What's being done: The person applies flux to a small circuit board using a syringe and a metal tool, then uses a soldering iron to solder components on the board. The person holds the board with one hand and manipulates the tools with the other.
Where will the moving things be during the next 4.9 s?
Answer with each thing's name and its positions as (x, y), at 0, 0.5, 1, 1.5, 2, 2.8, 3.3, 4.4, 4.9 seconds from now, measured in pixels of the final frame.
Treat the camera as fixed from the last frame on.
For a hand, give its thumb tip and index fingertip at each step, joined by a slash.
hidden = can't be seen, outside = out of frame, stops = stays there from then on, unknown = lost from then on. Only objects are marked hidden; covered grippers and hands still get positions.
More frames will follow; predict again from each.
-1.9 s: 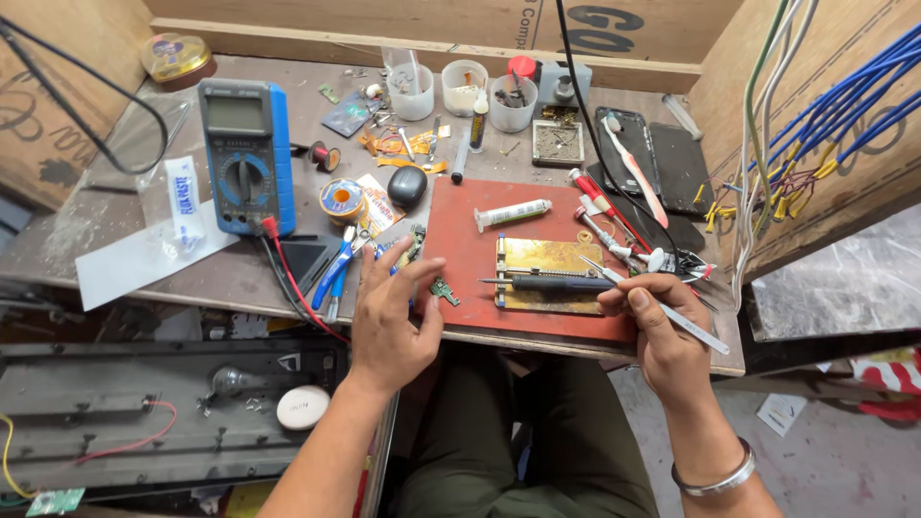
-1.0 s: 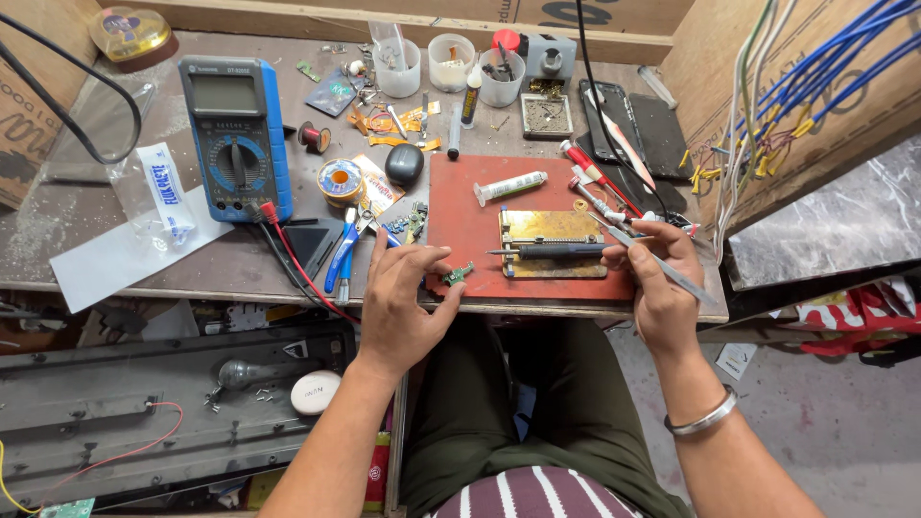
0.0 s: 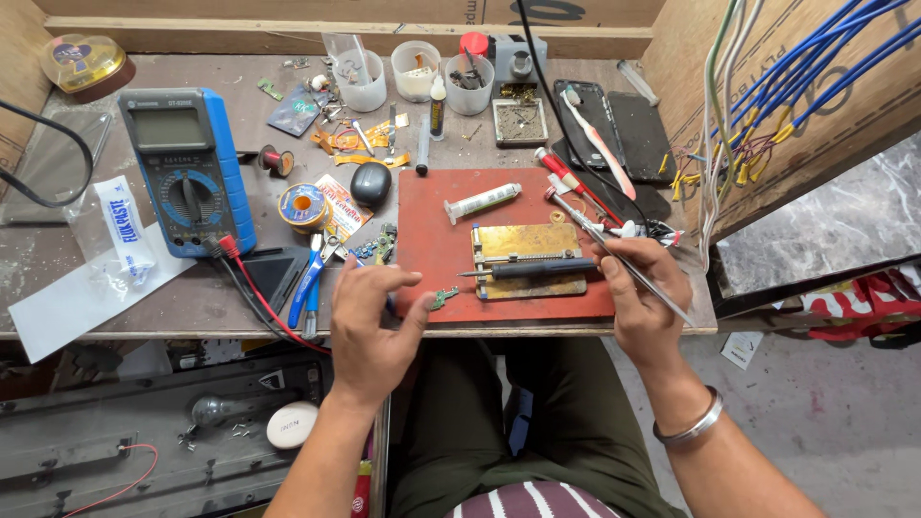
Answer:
flux syringe with green label: (482, 201) (500, 201) (394, 179) (427, 338) (445, 316) (470, 334) (496, 349) (492, 342) (504, 345)
metal tweezers: (623, 260) (629, 267) (623, 270) (604, 322) (586, 375) (557, 390) (562, 393) hidden hidden
left hand: (431, 298)/(413, 278) (490, 209)/(480, 188) (393, 194)/(394, 177) (424, 352)/(423, 320) (437, 329)/(444, 303) (469, 345)/(469, 318) (503, 362)/(493, 338) (504, 358)/(507, 330) (518, 364)/(522, 337)
right hand: (609, 258)/(610, 244) (609, 262)/(612, 251) (609, 264)/(610, 252) (581, 318)/(599, 305) (586, 384)/(587, 368) (542, 394)/(547, 376) (544, 391)/(558, 382) (536, 383)/(526, 371) (542, 387)/(526, 376)

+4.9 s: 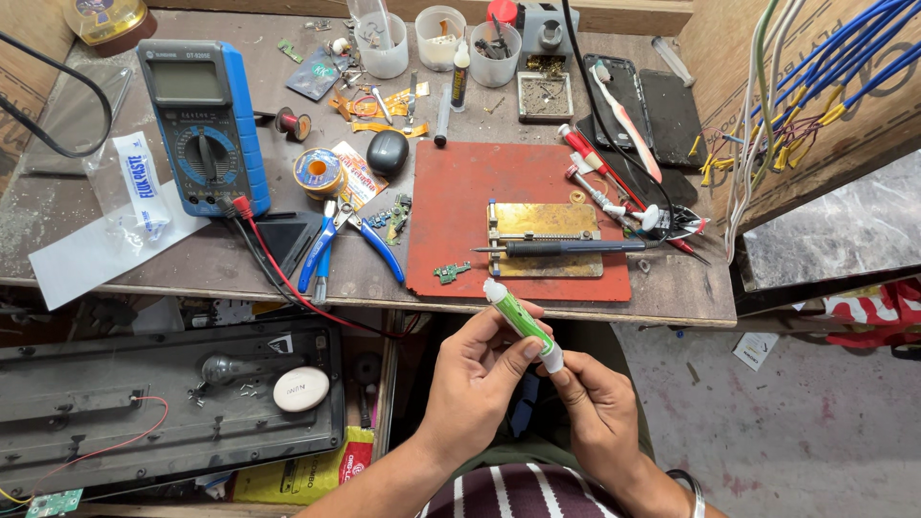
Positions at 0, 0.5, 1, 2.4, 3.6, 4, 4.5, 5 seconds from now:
flux syringe with green label: (522, 324) (516, 324) (520, 326) (469, 235) (476, 251) (489, 284) (500, 318) (507, 322)
metal tweezers: hidden hidden hidden (561, 313) (647, 354) (669, 343) (660, 306) (717, 353)
left hand: (537, 345)/(542, 317) (530, 344)/(534, 319) (536, 347)/(539, 321) (444, 230)/(488, 216) (456, 251)/(502, 231) (493, 312)/(507, 274) (512, 338)/(526, 295) (511, 340)/(527, 299)
right hand: (556, 369)/(540, 358) (553, 373)/(538, 364) (554, 377)/(542, 374) (610, 372)/(582, 344) (710, 371)/(674, 379) (721, 307)/(698, 328) (686, 305)/(689, 247) (682, 355)/(719, 338)

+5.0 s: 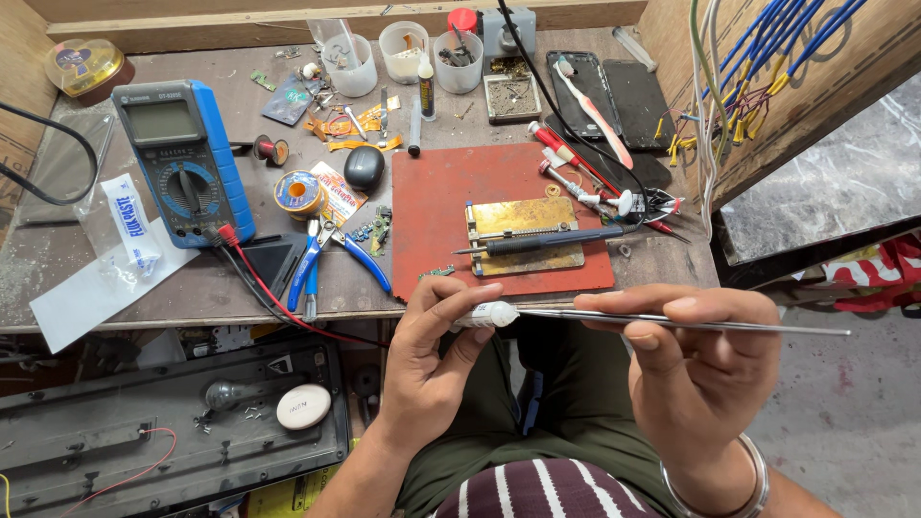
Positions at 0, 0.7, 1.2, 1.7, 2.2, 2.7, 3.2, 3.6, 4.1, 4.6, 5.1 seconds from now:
flux syringe with green label: (482, 317) (480, 315) (478, 315) (476, 318) (468, 321) (461, 332) (460, 330) (468, 331) (471, 334) stops
metal tweezers: (679, 322) (666, 329) (664, 331) (654, 316) (633, 287) (622, 295) (618, 296) (619, 304) (619, 306) (621, 349) (616, 377)
left hand: (489, 334)/(498, 292) (487, 334)/(496, 291) (479, 332)/(490, 297) (466, 332)/(486, 299) (454, 328)/(471, 294) (470, 333)/(464, 300) (469, 333)/(458, 312) (474, 331)/(461, 326) (481, 340)/(467, 329) (488, 342)/(465, 329) (494, 347)/(465, 333)
right hand: (646, 328)/(680, 308) (626, 331)/(663, 312) (616, 334)/(652, 310) (608, 322)/(639, 296) (597, 298)/(616, 276) (593, 303)/(608, 290) (588, 305)/(602, 291) (593, 312)/(605, 295) (599, 309)/(612, 296) (601, 346)/(624, 331) (589, 377)/(625, 360)

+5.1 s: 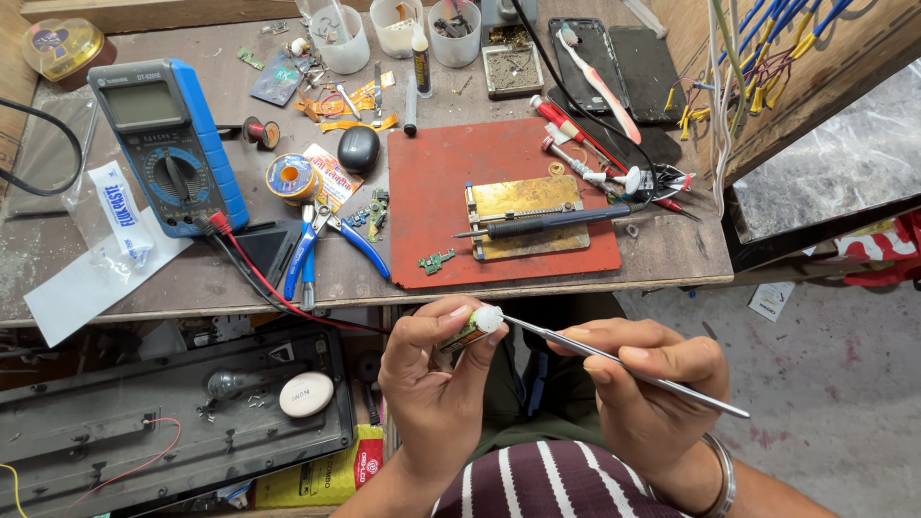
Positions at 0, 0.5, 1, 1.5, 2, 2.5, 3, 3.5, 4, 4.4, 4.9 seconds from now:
flux syringe with green label: (469, 329) (472, 329) (468, 329) (469, 326) (466, 324) (467, 324) (455, 325) (456, 326) (459, 326) (411, 295) (460, 119)
metal tweezers: (626, 367) (622, 372) (629, 352) (630, 348) (630, 346) (637, 322) (607, 367) (597, 363) (581, 312) (627, 287) (655, 303)
left hand: (497, 336)/(467, 323) (499, 338)/(471, 318) (498, 337)/(467, 315) (500, 334)/(470, 314) (491, 331)/(468, 314) (486, 328)/(462, 316) (482, 325)/(455, 316) (487, 325)/(457, 318) (491, 330)/(459, 316) (441, 286)/(413, 273) (474, 140)/(454, 117)
right hand: (597, 366)/(636, 349) (592, 366)/(638, 357) (613, 350)/(647, 335) (614, 344)/(644, 330) (609, 343)/(637, 327) (600, 320)/(626, 313) (569, 358)/(607, 346) (567, 362)/(609, 350) (585, 307)/(592, 303) (638, 287)/(635, 290) (662, 301)/(664, 300)

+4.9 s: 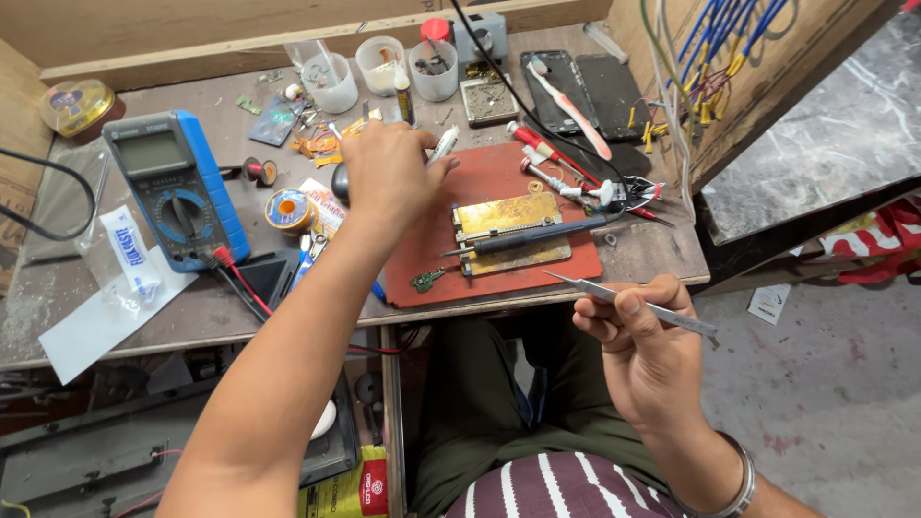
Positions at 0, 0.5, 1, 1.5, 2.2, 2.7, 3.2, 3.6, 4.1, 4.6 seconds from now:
small green circuit board: (426, 279) (426, 279) (419, 281) (442, 278) (449, 271) stops
flux syringe with green label: (442, 147) (418, 149) stops
metal tweezers: (630, 302) (643, 282) (566, 257) (557, 268) (529, 311) (522, 309) (521, 311) (522, 311) (525, 309) (530, 309)
left hand: (455, 165)/(436, 145) (407, 185)/(397, 179) (423, 301)/(410, 283) (444, 297)/(437, 277) (451, 287)/(444, 280) stops
right hand: (635, 299)/(639, 298) (645, 280)/(644, 281) (573, 253)/(575, 251) (551, 266)/(559, 262) (513, 308)/(527, 303) (505, 306)/(520, 304) (503, 305)/(516, 303) (505, 304)/(521, 303) (508, 301)/(520, 300) (511, 300)/(526, 298)

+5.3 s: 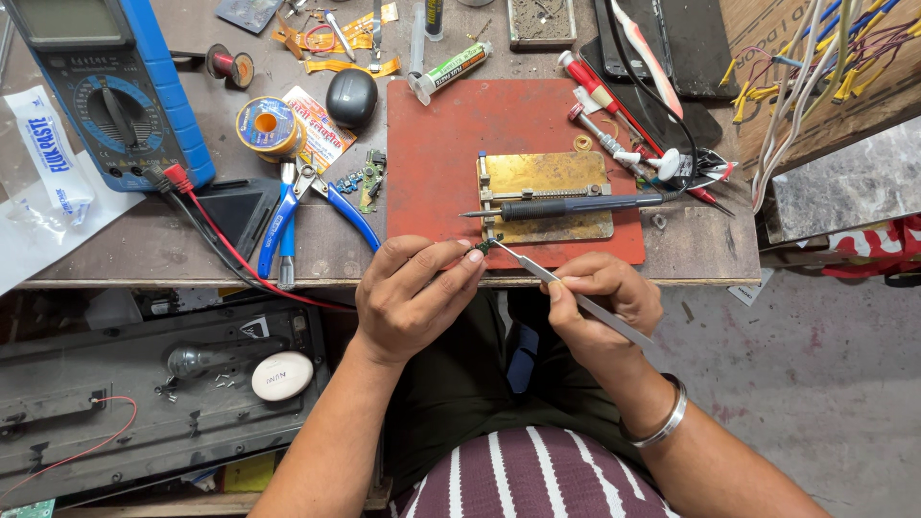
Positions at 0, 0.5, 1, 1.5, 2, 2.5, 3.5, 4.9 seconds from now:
metal tweezers: (574, 294) (565, 297) (556, 301) (556, 300) (559, 301) (564, 301) (560, 301) (549, 305)
right hand: (553, 282)/(573, 282) (543, 285)/(565, 288) (535, 288)/(556, 292) (535, 287)/(555, 291) (539, 290)/(559, 293) (542, 288)/(563, 291) (534, 284)/(561, 291) (528, 301)/(537, 301)

